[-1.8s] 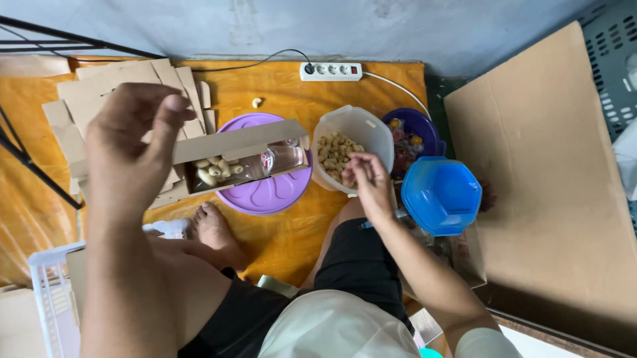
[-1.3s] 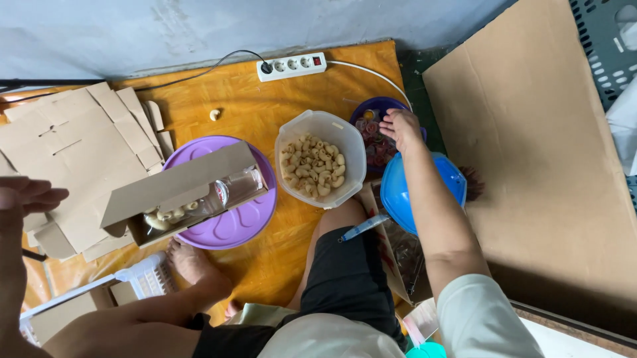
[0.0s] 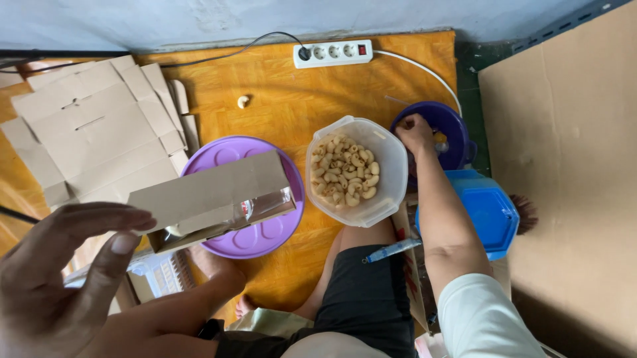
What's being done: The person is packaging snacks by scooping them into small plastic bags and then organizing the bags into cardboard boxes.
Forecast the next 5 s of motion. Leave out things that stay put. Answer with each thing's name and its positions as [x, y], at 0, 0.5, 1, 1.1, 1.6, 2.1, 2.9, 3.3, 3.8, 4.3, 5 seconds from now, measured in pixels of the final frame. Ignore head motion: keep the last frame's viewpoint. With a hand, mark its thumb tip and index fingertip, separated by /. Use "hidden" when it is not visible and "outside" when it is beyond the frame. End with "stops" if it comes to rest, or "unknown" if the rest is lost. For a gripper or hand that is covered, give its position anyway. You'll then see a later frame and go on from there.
blue hexagonal lid: [472, 214] [472, 214] [472, 214] [472, 214] [472, 214] [469, 223] [457, 187] [368, 153] [363, 150] [360, 154] [352, 149]
handful of small jelly cups: [438, 140] [434, 141] [429, 117] [429, 121] hidden hidden hidden hidden hidden hidden hidden
left hand: [130, 241]/[134, 225] [146, 223]/[147, 213] [167, 223]/[164, 209] [166, 224]/[162, 207] [159, 239]/[159, 209] [152, 290]/[147, 252] [137, 268]/[137, 229] [132, 254]/[130, 218] [146, 243]/[143, 206] [155, 239]/[151, 203] outside
right hand: [399, 128]/[405, 123] [402, 129]/[405, 129] [438, 102]/[441, 104] [438, 107]/[440, 107] [445, 146]/[446, 137] [516, 228]/[532, 232] [497, 216]/[500, 212] [403, 165]/[415, 169] [398, 156]/[411, 164] [392, 159]/[406, 164] [380, 156]/[392, 160]

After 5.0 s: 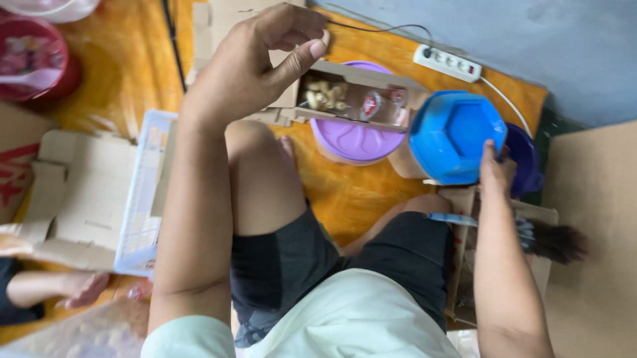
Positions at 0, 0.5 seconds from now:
left hand: [317, 50]/[314, 32] [223, 177]/[237, 174]
right hand: [492, 142]/[495, 156] [507, 155]/[498, 163]

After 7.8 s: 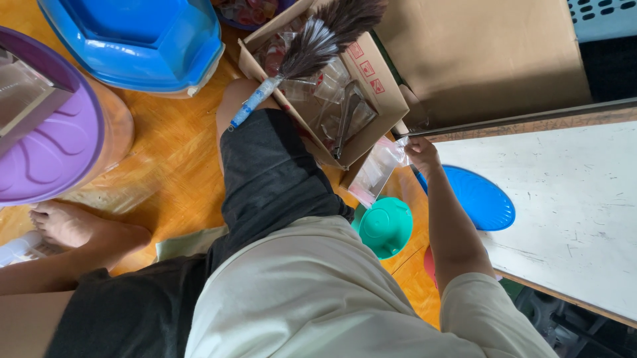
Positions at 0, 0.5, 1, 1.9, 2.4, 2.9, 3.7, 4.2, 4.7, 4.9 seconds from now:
open cardboard snack box: [22, 97] [22, 97] [22, 97] [22, 97] [22, 97] [41, 113] outside [16, 18] outside outside
small clear zip bag: [392, 153] [391, 153] [413, 122] outside hidden outside outside outside outside outside
right hand: [401, 147]/[405, 141] [400, 147]/[402, 143] [432, 117]/[430, 117] outside outside [8, 102]/[31, 89] [14, 97]/[13, 85] [78, 14]/outside [149, 7]/[172, 11] [148, 8]/[176, 10]

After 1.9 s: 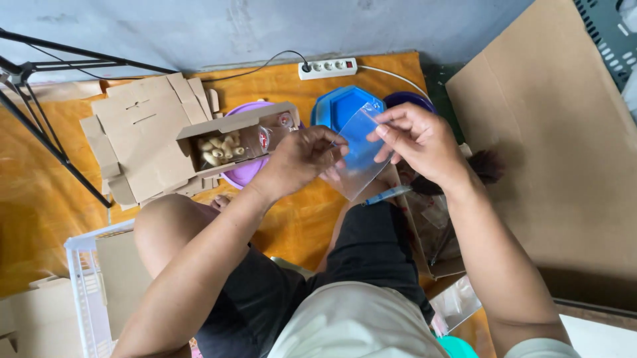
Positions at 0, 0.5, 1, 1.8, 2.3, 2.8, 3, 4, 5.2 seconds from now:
open cardboard snack box: [241, 139] [241, 139] [276, 141] [265, 132] [338, 106] [378, 112] [379, 110] [359, 93] [359, 93]
small clear zip bag: [356, 151] [222, 68] [141, 68] [199, 129] [273, 114] [320, 109] [309, 96] [315, 137] [303, 122]
left hand: [345, 154]/[347, 149] [195, 43]/[192, 44] [100, 67]/[122, 67] [172, 125]/[174, 121] [261, 91]/[266, 99] [309, 85]/[313, 88] [292, 75]/[293, 80] [285, 119]/[294, 118] [299, 122]/[294, 108]
right hand: [382, 135]/[378, 124] [327, 147]/[327, 143] [315, 139]/[321, 137] [312, 136]/[311, 130] [389, 124]/[391, 119] [418, 135]/[419, 139] [420, 136]/[422, 140] [315, 123]/[311, 126] [306, 112]/[310, 106]

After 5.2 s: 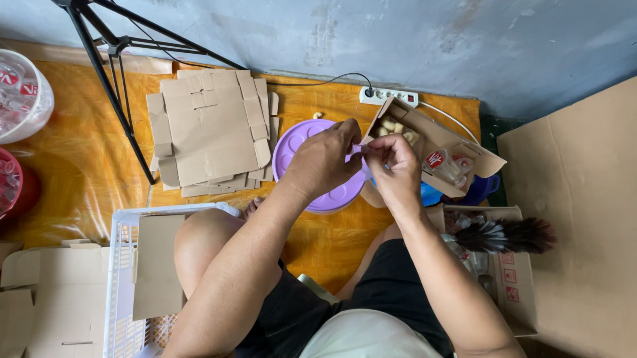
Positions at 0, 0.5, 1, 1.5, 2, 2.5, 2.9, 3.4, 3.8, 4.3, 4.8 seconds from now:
round purple lid: [318, 167] [318, 167] [327, 166] [331, 166] [337, 240] [353, 224] [357, 215] [358, 203] [363, 195] [366, 189] [363, 194]
small clear zip bag: [360, 159] [360, 146] [320, 103] [306, 96] [304, 102] [313, 112] [318, 116] [322, 123] [325, 126] [324, 133] [325, 140]
left hand: [356, 159]/[355, 144] [342, 149]/[341, 133] [295, 97]/[292, 95] [283, 96]/[276, 97] [275, 96]/[271, 99] [286, 105]/[281, 109] [290, 105]/[286, 108] [296, 111]/[293, 113] [299, 112]/[296, 114] [302, 116]/[300, 108] [304, 122]/[302, 120]
right hand: [365, 150]/[371, 145] [368, 147]/[374, 133] [357, 194]/[368, 192] [369, 188]/[373, 183] [368, 224]/[367, 217] [368, 216]/[361, 212] [360, 205]/[369, 193] [354, 201]/[371, 178] [354, 206]/[370, 177] [358, 208]/[378, 184] [369, 219]/[381, 200]

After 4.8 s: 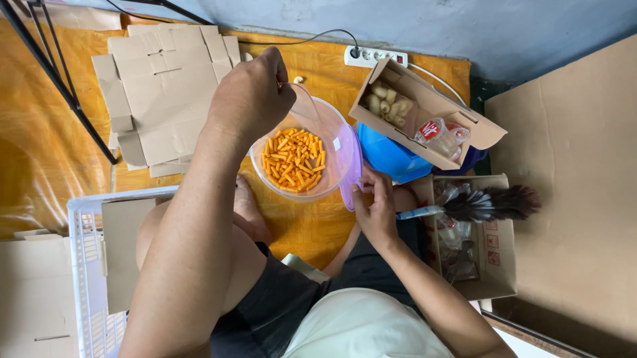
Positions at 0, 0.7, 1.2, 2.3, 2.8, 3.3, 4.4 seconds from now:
small clear zip bag: [302, 105] [283, 103] [301, 99] [290, 115] [290, 123] [287, 131] [295, 133]
metal tongs: hidden [471, 268] [461, 269] [312, 171] [298, 163] [311, 165] [371, 166]
pinch of orange snack sticks: hidden hidden hidden hidden hidden [295, 165] [321, 113]
left hand: [276, 86]/[274, 84] [248, 77]/[246, 73] [272, 74]/[268, 77] [263, 88]/[265, 84] [262, 95]/[265, 89] [262, 92]/[266, 89] [273, 111]/[273, 109]
right hand: [352, 190]/[364, 170] [476, 250]/[491, 258] [459, 294]/[455, 296] [329, 190]/[334, 175] [312, 173]/[314, 157] [314, 173]/[317, 161] [400, 208]/[404, 189]

